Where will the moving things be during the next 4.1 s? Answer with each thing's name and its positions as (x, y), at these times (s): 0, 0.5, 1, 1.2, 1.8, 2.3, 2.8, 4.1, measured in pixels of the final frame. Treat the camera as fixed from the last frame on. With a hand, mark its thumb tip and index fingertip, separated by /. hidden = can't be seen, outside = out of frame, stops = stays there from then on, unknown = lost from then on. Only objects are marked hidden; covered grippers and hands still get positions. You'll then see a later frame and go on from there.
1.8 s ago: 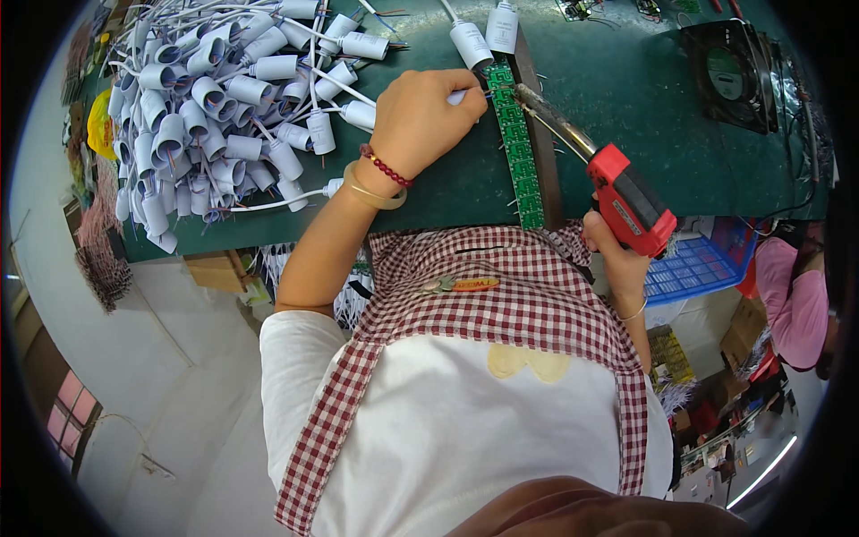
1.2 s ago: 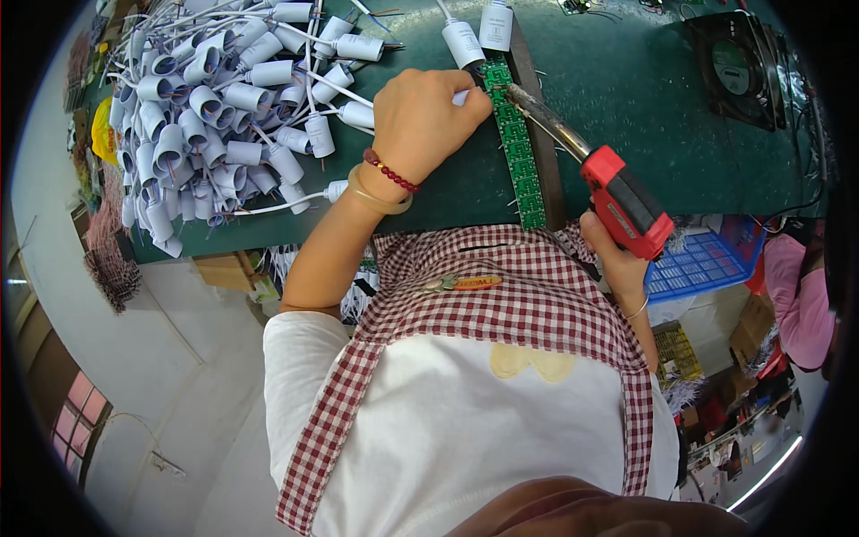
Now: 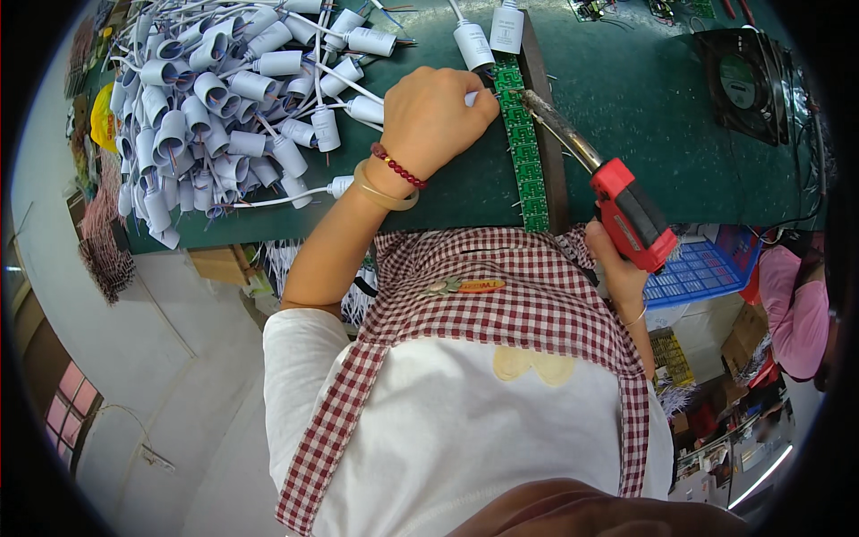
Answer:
red soldering gun: (625, 208) (635, 207) (643, 211) (647, 213) (658, 218) (666, 217) (679, 219) (675, 165)
white lamp socket with wire: (470, 99) (469, 98) (470, 98) (467, 101) (500, 72) (488, 62) (494, 52) (494, 52)
left hand: (483, 94)/(473, 98) (484, 93)/(472, 96) (484, 92)/(469, 96) (483, 102)/(457, 91) (491, 85)/(512, 73) (461, 31)/(519, 13) (283, 64)/(284, 50) (576, 179)/(581, 173)
right hand: (588, 230)/(595, 212) (595, 225)/(607, 198) (600, 228)/(613, 202) (606, 228)/(618, 203) (617, 227)/(628, 204) (619, 223)/(631, 201) (633, 222)/(645, 198) (598, 183)/(608, 170)

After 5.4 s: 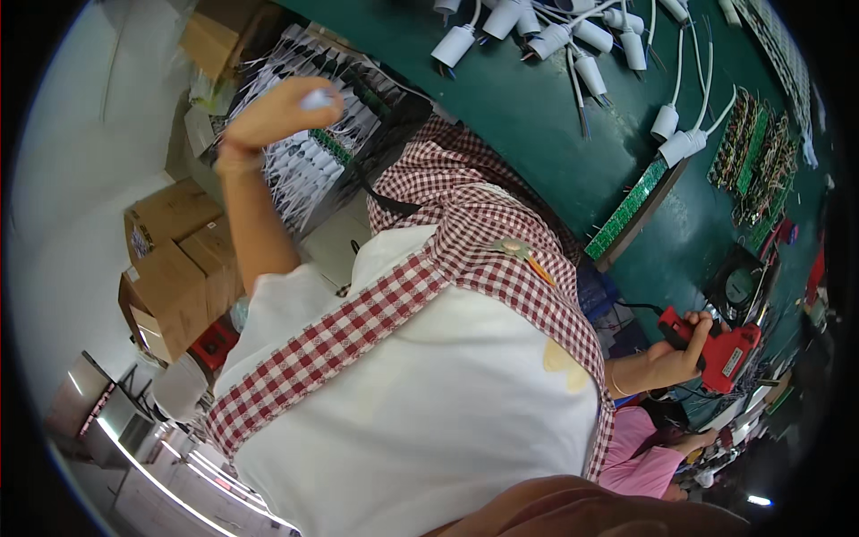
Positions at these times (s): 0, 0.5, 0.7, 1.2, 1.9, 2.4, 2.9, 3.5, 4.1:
red soldering gun: (725, 352) (725, 349) (724, 345) (707, 356) (691, 268) (698, 266) (684, 277) (631, 295) (626, 289)
white lamp socket with wire: (317, 99) (325, 130) (438, 67) (674, 127) (639, 223) (636, 211) (628, 186) (619, 149) (616, 146)
white lamp socket with wire: hidden (363, 181) (531, 144) (723, 98) hidden hidden hidden hidden hidden
left hand: (337, 118)/(344, 117) (331, 149)/(374, 128) (465, 98)/(545, 63) (693, 134)/(684, 131) (653, 244)/(657, 231) (649, 232)/(644, 234) (650, 200)/(654, 193) (635, 169)/(624, 166) (631, 162)/(617, 159)
right hand: (707, 317)/(721, 317) (709, 320)/(724, 320) (706, 315)/(720, 316) (690, 325)/(705, 326) (653, 243)/(675, 239) (662, 241)/(669, 238) (647, 253)/(672, 248) (605, 291)/(619, 282) (603, 285)/(604, 286)

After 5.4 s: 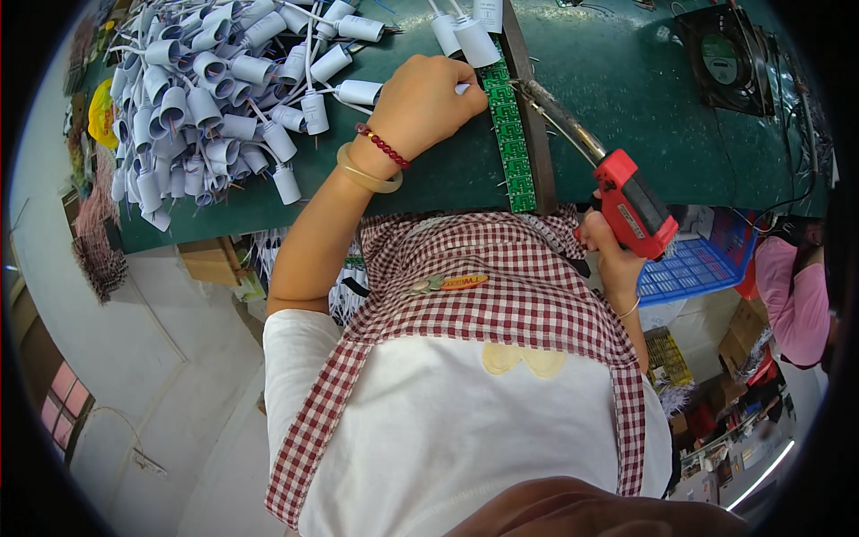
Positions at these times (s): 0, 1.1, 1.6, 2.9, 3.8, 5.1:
red soldering gun: (628, 199) (666, 211) (704, 234) (611, 215) (615, 225) (626, 230)
white lamp socket with wire: (460, 89) (502, 73) (504, 64) stops
left hand: (473, 87)/(462, 95) (500, 56)/(545, 54) outside (477, 110)/(469, 110) stops
right hand: (592, 215)/(601, 191) (624, 217)/(633, 193) (665, 226)/(677, 207) (571, 238)/(577, 220) (572, 237)/(582, 226) (580, 242)/(587, 232)

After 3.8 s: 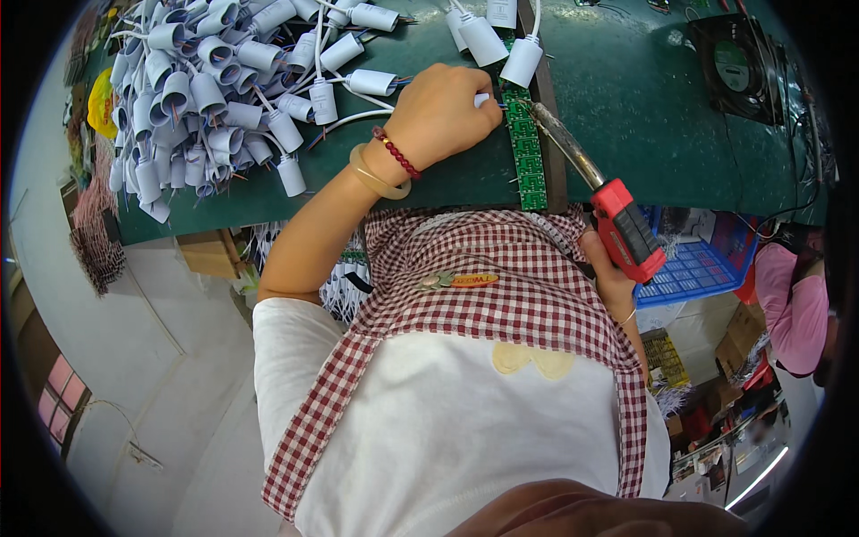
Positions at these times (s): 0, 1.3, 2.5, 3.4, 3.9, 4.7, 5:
red soldering gun: (623, 226) (633, 230) (627, 231) (643, 225) (617, 224) (621, 227) (623, 227)
right hand: (580, 236)/(591, 226) (587, 241)/(594, 231) (580, 240)/(590, 230) (604, 230)/(615, 208) (576, 238)/(585, 225) stops

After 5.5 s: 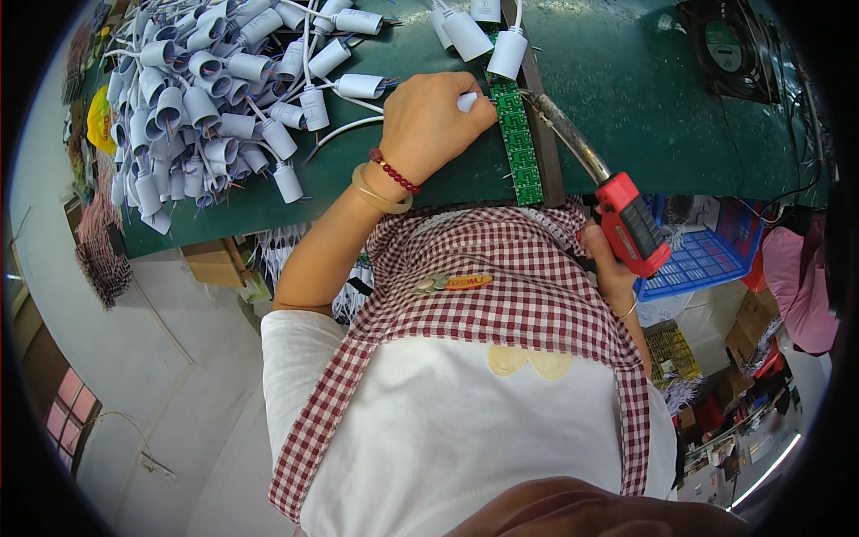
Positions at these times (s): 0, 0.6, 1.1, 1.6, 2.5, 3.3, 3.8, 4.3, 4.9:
red soldering gun: (628, 219) (632, 216) (633, 216) (653, 214) (661, 226) (629, 231) (618, 232) (624, 239) (624, 235)
white lamp socket with wire: (466, 102) (465, 102) (462, 105) (479, 73) (457, 78) stops
white lamp socket with wire: (360, 86) (360, 86) (360, 86) (360, 86) (471, 126) stops
left hand: (481, 100)/(470, 99) (480, 101)/(469, 98) (484, 106)/(467, 95) (458, 92)/(500, 79) (493, 131)/(480, 123) (487, 124)/(475, 122) (486, 116)/(475, 116) stops
right hand: (582, 232)/(591, 214) (585, 230)/(593, 211) (592, 226)/(602, 200) (610, 219)/(620, 197) (617, 229)/(626, 205) (586, 245)/(594, 234) stops

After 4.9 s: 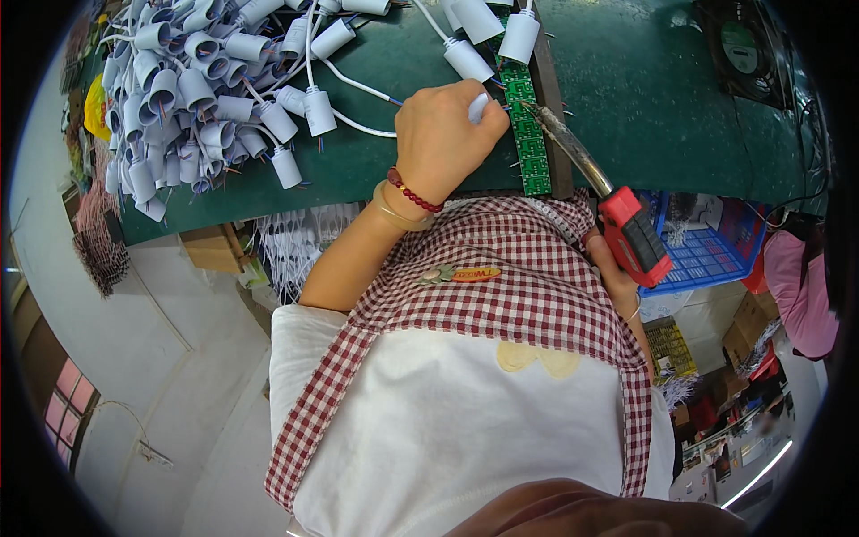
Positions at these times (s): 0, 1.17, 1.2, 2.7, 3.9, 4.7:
red soldering gun: (631, 231) (642, 229) (642, 229) (687, 222) (649, 236) (625, 235)
white lamp socket with wire: (476, 107) (476, 109) (477, 109) (496, 73) stops
right hand: (588, 239)/(597, 227) (596, 235)/(600, 226) (597, 234)/(601, 226) (648, 216)/(658, 194) (607, 242)/(618, 217) (584, 244)/(594, 236)

